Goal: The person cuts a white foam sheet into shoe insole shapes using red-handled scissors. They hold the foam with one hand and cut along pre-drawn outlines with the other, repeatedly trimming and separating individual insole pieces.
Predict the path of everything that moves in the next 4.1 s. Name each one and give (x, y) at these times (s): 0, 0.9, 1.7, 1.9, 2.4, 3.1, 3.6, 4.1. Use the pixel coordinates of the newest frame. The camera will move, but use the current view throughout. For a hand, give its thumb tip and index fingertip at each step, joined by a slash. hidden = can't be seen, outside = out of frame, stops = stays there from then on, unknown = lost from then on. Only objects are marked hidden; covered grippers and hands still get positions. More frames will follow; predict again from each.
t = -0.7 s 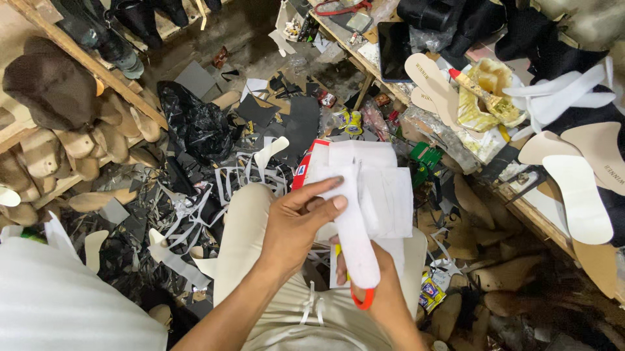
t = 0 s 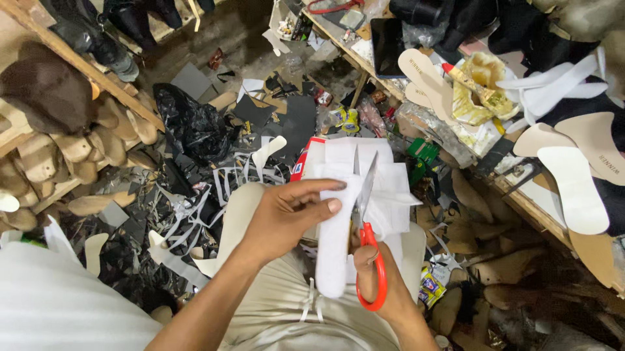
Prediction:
red-handled scissors: (365, 226) (343, 227) (344, 213) (358, 209) (363, 190) (372, 194) outside (420, 178)
white foam insole piece: (334, 237) (286, 182) (266, 161) (304, 190) (319, 188) (333, 187) (606, 79) (565, 73)
white foam sheet strip: hidden hidden hidden hidden hidden hidden (354, 180) (369, 181)
left hand: (337, 207)/(342, 185) (325, 184)/(310, 157) (304, 167)/(302, 146) (320, 184)/(331, 179) (326, 190)/(343, 184) (335, 189)/(349, 187) (334, 201)/(331, 175) (322, 192)/(303, 158)
right hand: (362, 245)/(352, 246) (334, 254)/(330, 240) (343, 222)/(330, 237) (352, 214)/(337, 225) (340, 202)/(352, 195) (350, 209)/(361, 198) (558, 104)/(566, 112) (377, 197)/(393, 188)

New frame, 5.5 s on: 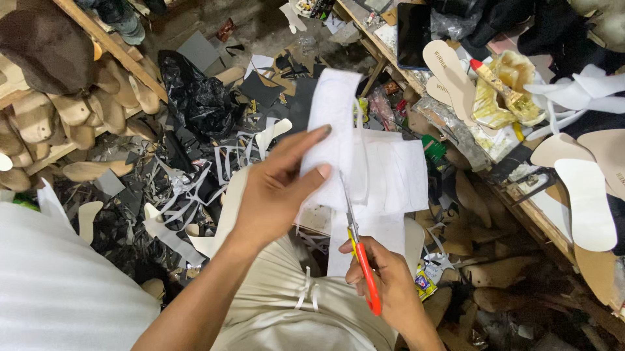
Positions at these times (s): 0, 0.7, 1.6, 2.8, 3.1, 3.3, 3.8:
red-handled scissors: (355, 239) (360, 279) (364, 231) (360, 226) (358, 229) (357, 236) (344, 236)
white foam sheet strip: (330, 137) (340, 194) (340, 227) (300, 191) (290, 151) (301, 127) (313, 151)
left hand: (332, 176)/(328, 133) (342, 196)/(339, 162) (345, 216)/(349, 188) (344, 190)/(334, 155) (334, 183)/(325, 145) (329, 177)/(322, 142) (327, 198)/(310, 141)
right hand: (353, 273)/(341, 251) (349, 270)/(340, 255) (354, 265)/(357, 241) (346, 243)/(339, 226) (357, 262)/(340, 236) (360, 274)/(342, 245) (337, 266)/(332, 243)

